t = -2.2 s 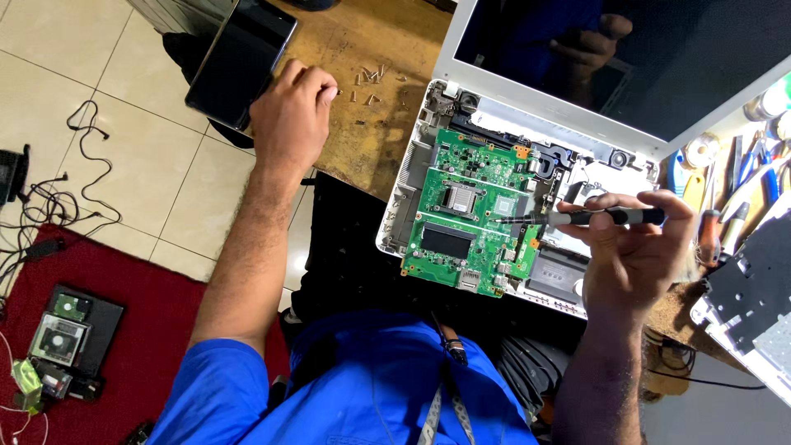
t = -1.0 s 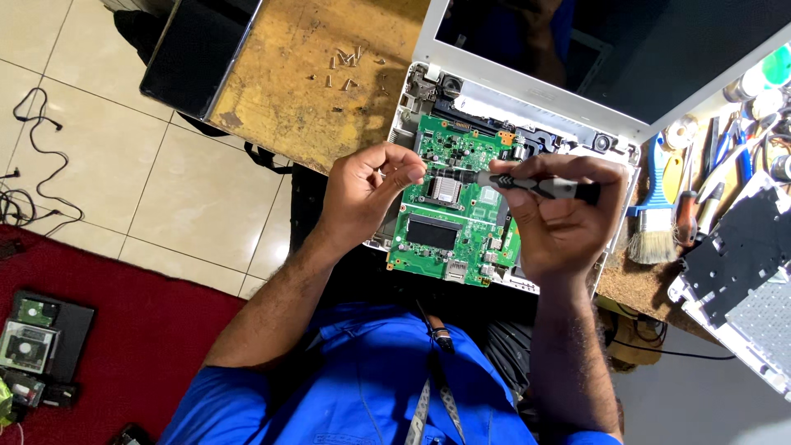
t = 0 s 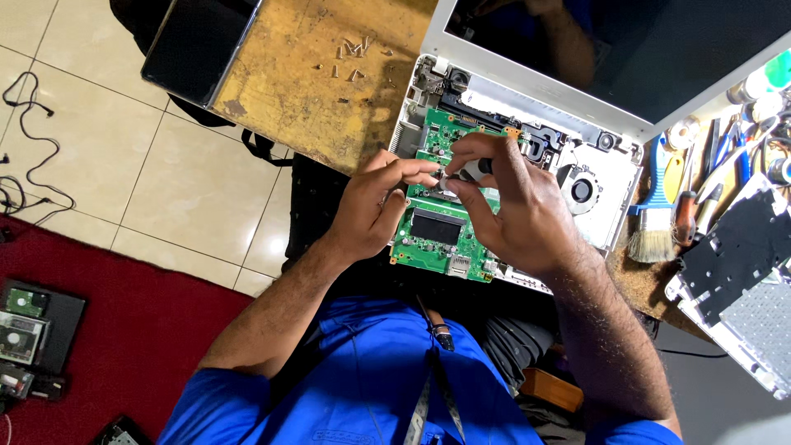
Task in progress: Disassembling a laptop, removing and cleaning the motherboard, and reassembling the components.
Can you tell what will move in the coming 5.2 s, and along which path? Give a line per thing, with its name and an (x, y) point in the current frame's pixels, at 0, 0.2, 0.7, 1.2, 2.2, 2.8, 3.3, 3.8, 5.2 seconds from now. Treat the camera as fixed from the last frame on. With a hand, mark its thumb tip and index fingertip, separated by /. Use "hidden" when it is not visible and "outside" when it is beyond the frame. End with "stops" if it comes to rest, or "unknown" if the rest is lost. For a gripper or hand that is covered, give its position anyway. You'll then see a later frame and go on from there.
black and silver precision screwdriver: (470, 172) (461, 177) hidden hidden hidden hidden (558, 189) (583, 209) (529, 204)
left hand: (404, 190)/(435, 162) (406, 186)/(433, 163) (448, 207)/(437, 186) (314, 84)/(320, 74) (325, 107)/(336, 117) (416, 172)/(422, 171) (448, 189)/(447, 201) (469, 193)/(463, 194) (456, 202)/(489, 192)
right hand: (452, 183)/(460, 149) (449, 183)/(449, 165) (434, 187)/(443, 176) (431, 196)/(452, 187) (449, 188)/(424, 170) (440, 188)/(434, 178) (546, 183)/(592, 177) (576, 202)/(623, 205) (508, 203)/(529, 184)

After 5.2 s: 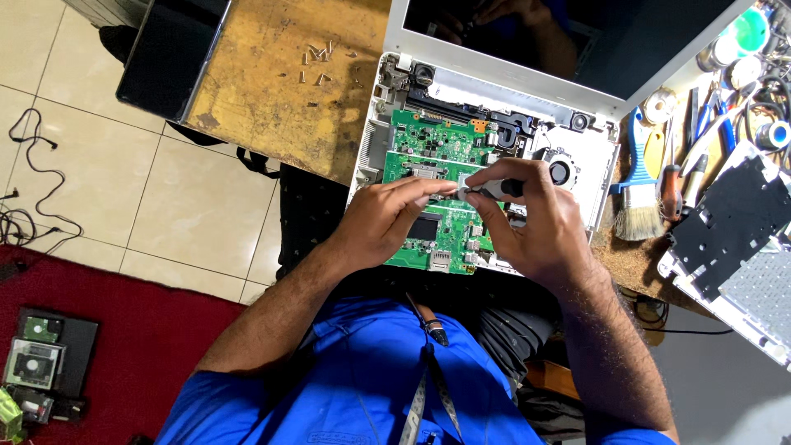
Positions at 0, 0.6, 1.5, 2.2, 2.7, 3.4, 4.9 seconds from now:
black and silver precision screwdriver: (489, 189) (475, 190) hidden hidden (459, 192) (484, 152) hidden
left hand: (422, 194)/(455, 182) (446, 199)/(459, 170) (378, 152)/(394, 135) (281, 71)/(284, 77) (398, 168)/(396, 177) (396, 163)/(401, 167) (391, 152)/(404, 125)
right hand: (470, 190)/(486, 169) (460, 200)/(472, 178) (461, 206)/(443, 170) (457, 196)/(460, 178) (454, 192)/(457, 170) (471, 161)/(526, 142) (404, 145)/(412, 137)

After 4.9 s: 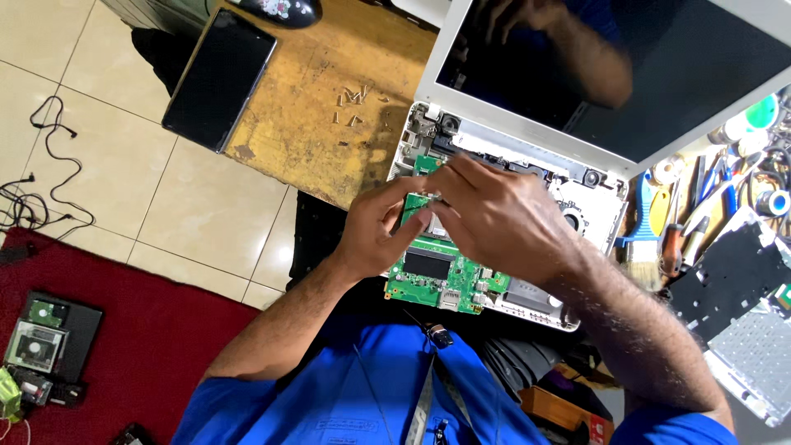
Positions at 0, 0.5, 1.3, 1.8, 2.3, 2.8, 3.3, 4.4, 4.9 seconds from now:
black and silver precision screwdriver: hidden hidden hidden hidden hidden (512, 222) (504, 231) (326, 103) (337, 119)
left hand: (417, 201)/(431, 175) (433, 215)/(446, 172) (400, 202)/(418, 175) (403, 208)/(411, 162) (408, 213)/(414, 160) (444, 236)/(460, 221) (447, 235)/(457, 225) (308, 129)/(301, 126) (368, 167)/(359, 175)
right hand: (432, 202)/(440, 194) (438, 203)/(432, 187) (421, 210)/(416, 189) (434, 221)/(410, 186) (442, 222)/(418, 194) (499, 213)/(508, 195) (492, 222)/(489, 214) (690, 248)/(740, 233) (631, 215)/(647, 225)

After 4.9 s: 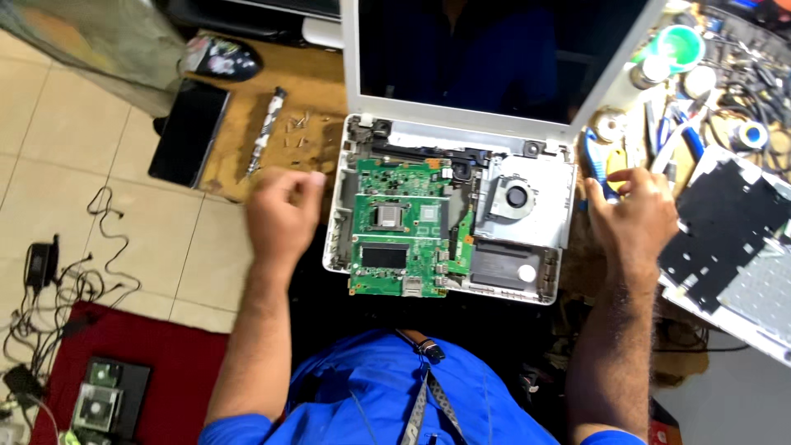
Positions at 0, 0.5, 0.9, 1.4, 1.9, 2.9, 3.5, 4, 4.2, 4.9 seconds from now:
green laptop motherboard: (399, 227) (401, 227) (397, 226) (424, 262) (432, 274) (440, 291) (420, 270) (412, 258) (411, 262) (409, 243)
blue-handled paintbrush: (599, 180) (659, 181) (504, 206) (532, 163) (561, 203) (623, 230) (510, 237) (537, 198) (528, 208) (444, 321)
left hand: (307, 171)/(302, 180) (365, 203)/(351, 215) (353, 189)/(353, 190) (397, 221)/(410, 240) (408, 233)/(410, 259) (408, 252)/(384, 277) (359, 230)/(388, 226) (359, 225)/(418, 222) (365, 220)/(441, 221) (360, 207)/(387, 208)
right hand: (590, 177)/(610, 183) (647, 165)/(667, 175) (507, 198)/(498, 179) (490, 172)/(503, 163) (523, 207)/(529, 210) (564, 209)/(607, 205) (517, 231)/(523, 211) (501, 189)/(497, 190) (499, 190)/(507, 188) (407, 312)/(410, 320)

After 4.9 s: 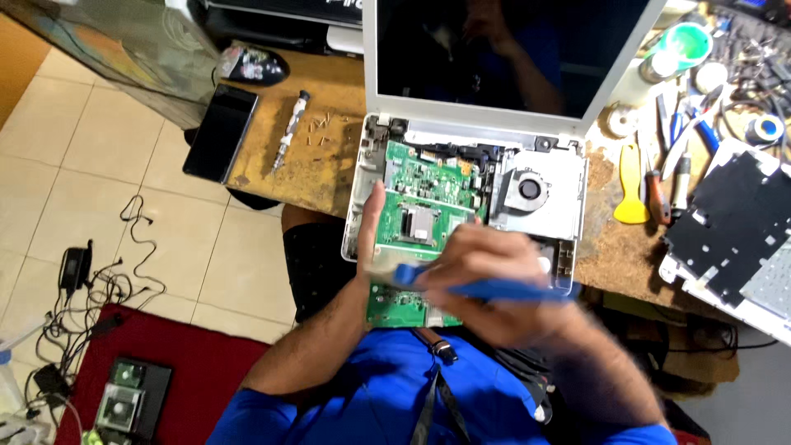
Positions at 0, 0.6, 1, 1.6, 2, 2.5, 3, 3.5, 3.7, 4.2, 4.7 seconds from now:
green laptop motherboard: (423, 232) (410, 236) (408, 235) (404, 240) (401, 243) (399, 252) (401, 233) (374, 188) (375, 192) (376, 203) (361, 162)
blue-handled paintbrush: (455, 283) (526, 181) (489, 221) (508, 172) (509, 190) (498, 224) (517, 237) (450, 352) (442, 274) (517, 185) (421, 318)
left hand: (375, 198)/(401, 199) (409, 213)/(475, 204) (355, 183)/(425, 179) (382, 184)/(455, 198) (363, 188)/(445, 205) (353, 222)/(427, 214) (336, 198)/(425, 182) (319, 186)/(317, 159) (317, 169)/(401, 131) (318, 172)/(388, 140) (293, 163)/(354, 102)
right hand: (419, 275)/(423, 282) (488, 156)/(488, 159) (465, 208)/(469, 213) (472, 176)/(474, 176) (479, 204)/(487, 221) (466, 222)/(473, 211) (509, 196)/(503, 205) (412, 338)/(404, 330) (432, 284)/(437, 293) (488, 175)/(490, 172) (439, 356)/(417, 298)

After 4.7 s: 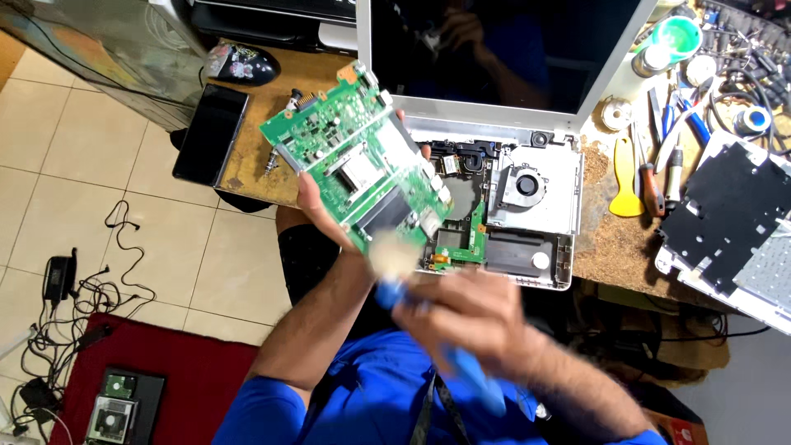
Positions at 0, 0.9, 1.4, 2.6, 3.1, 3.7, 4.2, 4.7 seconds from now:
green laptop motherboard: (361, 166) (366, 175) (394, 147) (433, 230) (428, 239) (424, 256) (424, 244) (421, 233)
blue-handled paintbrush: (428, 321) (541, 192) (443, 267) (593, 158) (533, 151) (596, 171) (560, 218) (617, 214)
left hand: (292, 168)/(351, 105) (309, 150)/(341, 116) (361, 154)/(367, 108) (376, 228)/(472, 216) (372, 209)/(467, 221) (362, 217)/(469, 239) (366, 224)/(471, 227) (361, 209)/(475, 212)
right hand: (449, 359)/(422, 301) (542, 165)/(531, 190) (430, 252)/(442, 235) (510, 131)/(538, 130) (493, 157)/(488, 145) (533, 160)/(535, 133) (505, 223)/(506, 204) (544, 194)/(546, 187)

